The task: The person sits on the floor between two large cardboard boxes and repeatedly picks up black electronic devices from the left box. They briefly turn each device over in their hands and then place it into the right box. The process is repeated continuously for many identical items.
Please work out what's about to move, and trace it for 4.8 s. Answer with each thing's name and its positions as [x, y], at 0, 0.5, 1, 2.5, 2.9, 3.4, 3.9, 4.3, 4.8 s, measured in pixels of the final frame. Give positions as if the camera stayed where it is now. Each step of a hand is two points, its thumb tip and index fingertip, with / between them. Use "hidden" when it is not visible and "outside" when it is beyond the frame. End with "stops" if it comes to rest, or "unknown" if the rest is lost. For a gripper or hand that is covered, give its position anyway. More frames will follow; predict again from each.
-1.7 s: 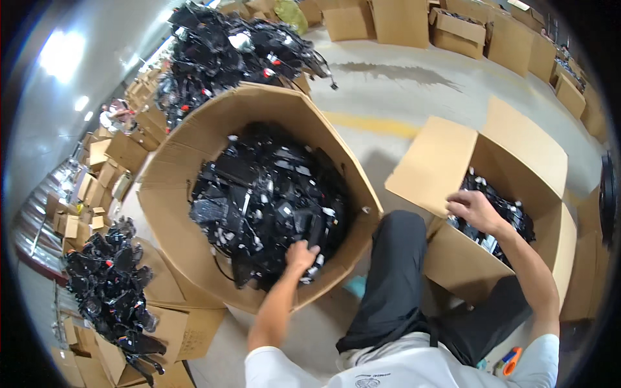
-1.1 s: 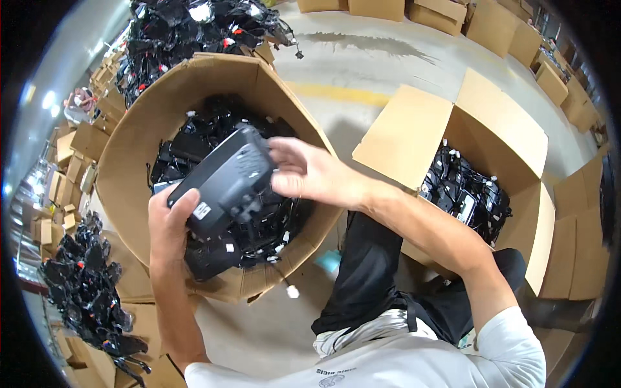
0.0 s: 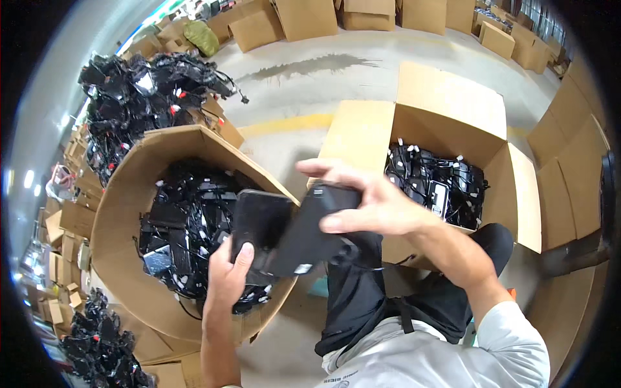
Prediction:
black electronic display unit with cable: [312, 229] [390, 171] [474, 166] hidden hidden hidden hidden hidden hidden
black electronic display unit with cable: [260, 231] [376, 151] [465, 168] hidden hidden hidden hidden hidden hidden
black electronic display unit with cable: hidden hidden hidden [217, 247] [214, 211] [375, 114] [353, 193] [383, 191] [365, 172]
left hand: [243, 245]/[249, 238] [357, 193]/[335, 169] [434, 155]/[435, 149] [209, 246]/[211, 239] [181, 245]/[206, 231] [264, 256]/[250, 236] [254, 299]/[252, 270] [204, 288]/[199, 283] [317, 242]/[297, 212]
right hand: [329, 225]/[316, 189] [413, 151]/[409, 118] [481, 170]/[476, 175] [337, 187]/[337, 185] [230, 208]/[231, 213] [397, 129]/[383, 130] [375, 203]/[359, 181] [407, 200]/[395, 186] [376, 256]/[403, 197]

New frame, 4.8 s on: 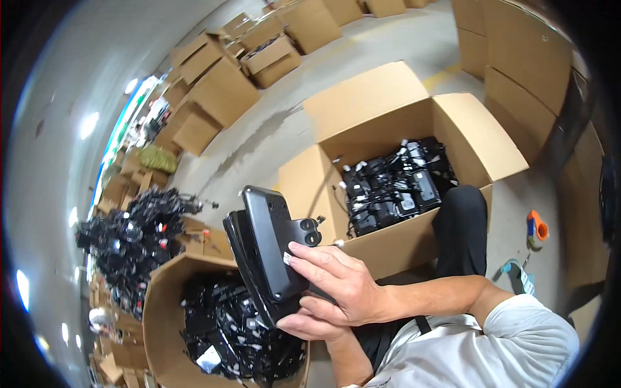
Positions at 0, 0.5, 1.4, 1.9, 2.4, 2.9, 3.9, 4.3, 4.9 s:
black electronic display unit with cable: [276, 242] [358, 201] [448, 176] hidden hidden hidden hidden hidden hidden
black electronic display unit with cable: [248, 269] [336, 192] [445, 180] hidden hidden hidden hidden hidden hidden
black electronic display unit with cable: hidden hidden hidden hidden hidden hidden [248, 327] [258, 297] [262, 249]
black electronic display unit with cable: hidden hidden hidden hidden hidden hidden hidden [226, 333] [240, 238]
left hand: [270, 301]/[259, 285] [315, 225]/[322, 208] [414, 173]/[415, 171] [318, 221]/[313, 211] [235, 289]/[219, 282] [244, 280]/[238, 270] [230, 365]/[228, 344] [221, 356]/[224, 335] [219, 284]/[237, 250]
right hand: [302, 298]/[293, 253] [377, 167]/[379, 138] [447, 177]/[453, 183] [465, 182]/[470, 177] [431, 162]/[434, 158] [386, 222]/[381, 212] [245, 316]/[237, 301] [263, 295]/[251, 275] [254, 240]/[255, 194]

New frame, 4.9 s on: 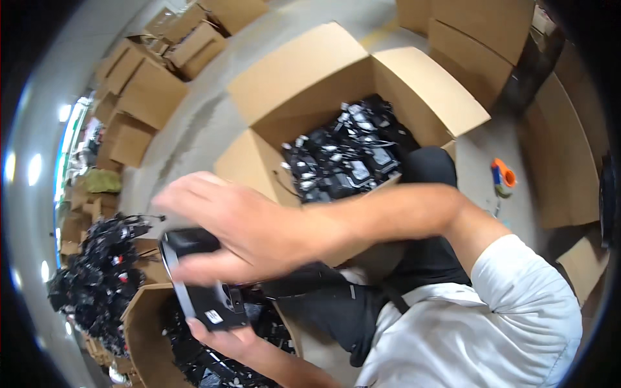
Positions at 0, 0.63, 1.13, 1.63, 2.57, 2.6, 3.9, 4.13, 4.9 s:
black electronic display unit with cable: [206, 281] [340, 153] hidden hidden hidden hidden hidden hidden hidden
black electronic display unit with cable: [177, 276] [337, 160] hidden hidden hidden hidden hidden hidden hidden
black electronic display unit with cable: hidden hidden [199, 299] [224, 310] [200, 259] [194, 269] [359, 146] [381, 183] hidden
black electronic display unit with cable: hidden hidden hidden hidden [217, 297] [210, 306] [367, 150] [388, 187] hidden
black electronic display unit with cable: hidden hidden hidden hidden hidden hidden [250, 313] [250, 313] [235, 293]
left hand: [178, 331]/[184, 282] [251, 168]/[237, 164] [217, 274]/[214, 272] [217, 295]/[216, 300] [217, 302]/[216, 300] [214, 308]/[212, 306] [199, 273]/[194, 268] [224, 319]/[224, 317] [203, 332]/[202, 320]
right hand: [189, 285]/[172, 224] [343, 156]/[332, 136] [351, 175]/[357, 173] [245, 261]/[242, 252] [217, 239]/[216, 222] [216, 252]/[211, 232] [376, 142]/[355, 129] [384, 175]/[388, 171] [228, 311]/[218, 290]

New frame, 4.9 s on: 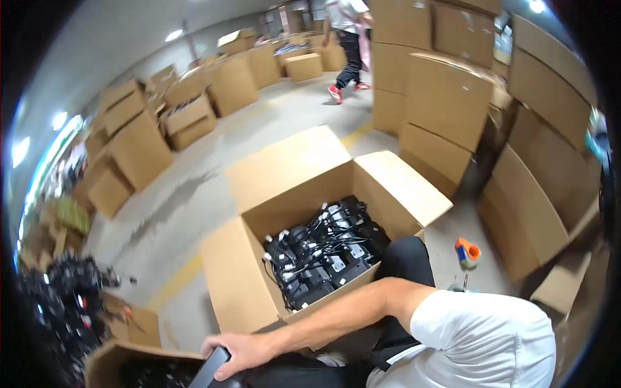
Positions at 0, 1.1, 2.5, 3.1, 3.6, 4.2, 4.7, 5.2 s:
black electronic display unit with cable: [211, 370] [205, 368] [391, 267] hidden hidden hidden hidden hidden
black electronic display unit with cable: [202, 380] [202, 380] [202, 380] [202, 380] [202, 380] [202, 380] [207, 381] outside
left hand: outside/[185, 387] outside/[182, 386] [335, 282]/[331, 261] [342, 302]/[334, 286] [343, 280]/[338, 276] outside [202, 382]/outside outside
right hand: [226, 379]/[211, 358] [210, 354]/[190, 318] [391, 256]/[386, 249] [321, 273]/[312, 271] [303, 281]/[284, 271] [345, 263]/[333, 253] stops

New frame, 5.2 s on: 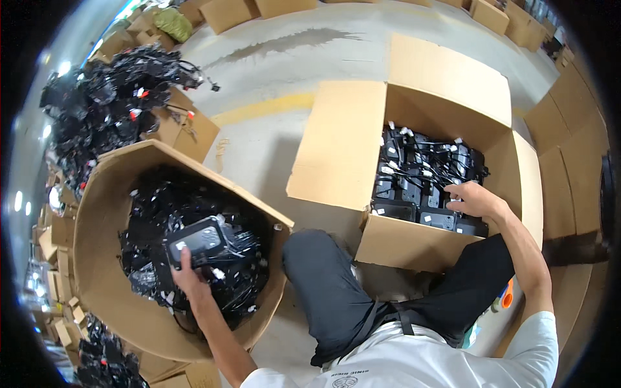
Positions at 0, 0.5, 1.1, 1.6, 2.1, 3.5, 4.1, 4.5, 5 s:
black electronic display unit with cable: [197, 242] [124, 279] [189, 298] [284, 272] [460, 54] hidden hidden hidden hidden
black electronic display unit with cable: hidden hidden [187, 218] [166, 190] [297, 11] hidden hidden hidden hidden
black electronic display unit with cable: hidden hidden hidden hidden hidden hidden [204, 257] [292, 206] [338, 244]
left hand: [184, 250]/[180, 248] [117, 280]/[111, 276] [167, 290]/[136, 264] [168, 275]/[171, 229] [370, 92]/[398, 76] [240, 208]/[231, 201] [187, 261]/[181, 252] [241, 233]/[232, 233] [209, 298]/[207, 286]
right hand: [448, 207]/[444, 191] [338, 249]/[324, 224] [198, 270]/[207, 217] [287, 263]/[333, 165] [494, 70]/[459, 43] [443, 156]/[447, 160] [296, 236]/[286, 198] [314, 204]/[319, 173] [357, 206]/[326, 194]

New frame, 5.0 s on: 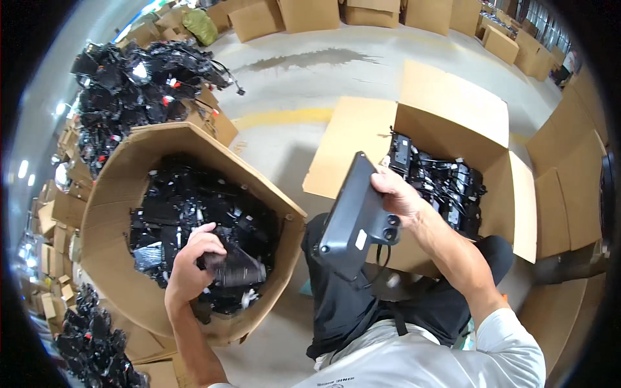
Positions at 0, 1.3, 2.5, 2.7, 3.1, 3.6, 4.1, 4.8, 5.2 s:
black electronic display unit with cable: [353, 215] [446, 90] hidden hidden hidden hidden hidden hidden hidden
black electronic display unit with cable: [233, 265] [454, 77] hidden hidden hidden hidden hidden hidden hidden
black electronic display unit with cable: hidden hidden hidden hidden [271, 253] [399, 208] [415, 215] [366, 193] [423, 179]
black electronic display unit with cable: hidden hidden hidden hidden hidden [246, 275] [244, 286] [319, 186] [404, 153]
left hand: [223, 268]/[225, 255] [427, 163]/[429, 161] [225, 298]/[204, 291] [205, 303]/[196, 301] [264, 293]/[263, 277] [250, 274]/[231, 262] [243, 284]/[232, 270] [312, 250]/[329, 210] [355, 191]/[372, 165]
right hand: [372, 182]/[347, 176] [466, 94]/[451, 90] [455, 159]/[458, 165] [411, 166]/[410, 166] [278, 226]/[264, 212] [416, 177]/[404, 175] [439, 186]/[430, 182] [356, 301]/[364, 234] [451, 181]/[478, 129]

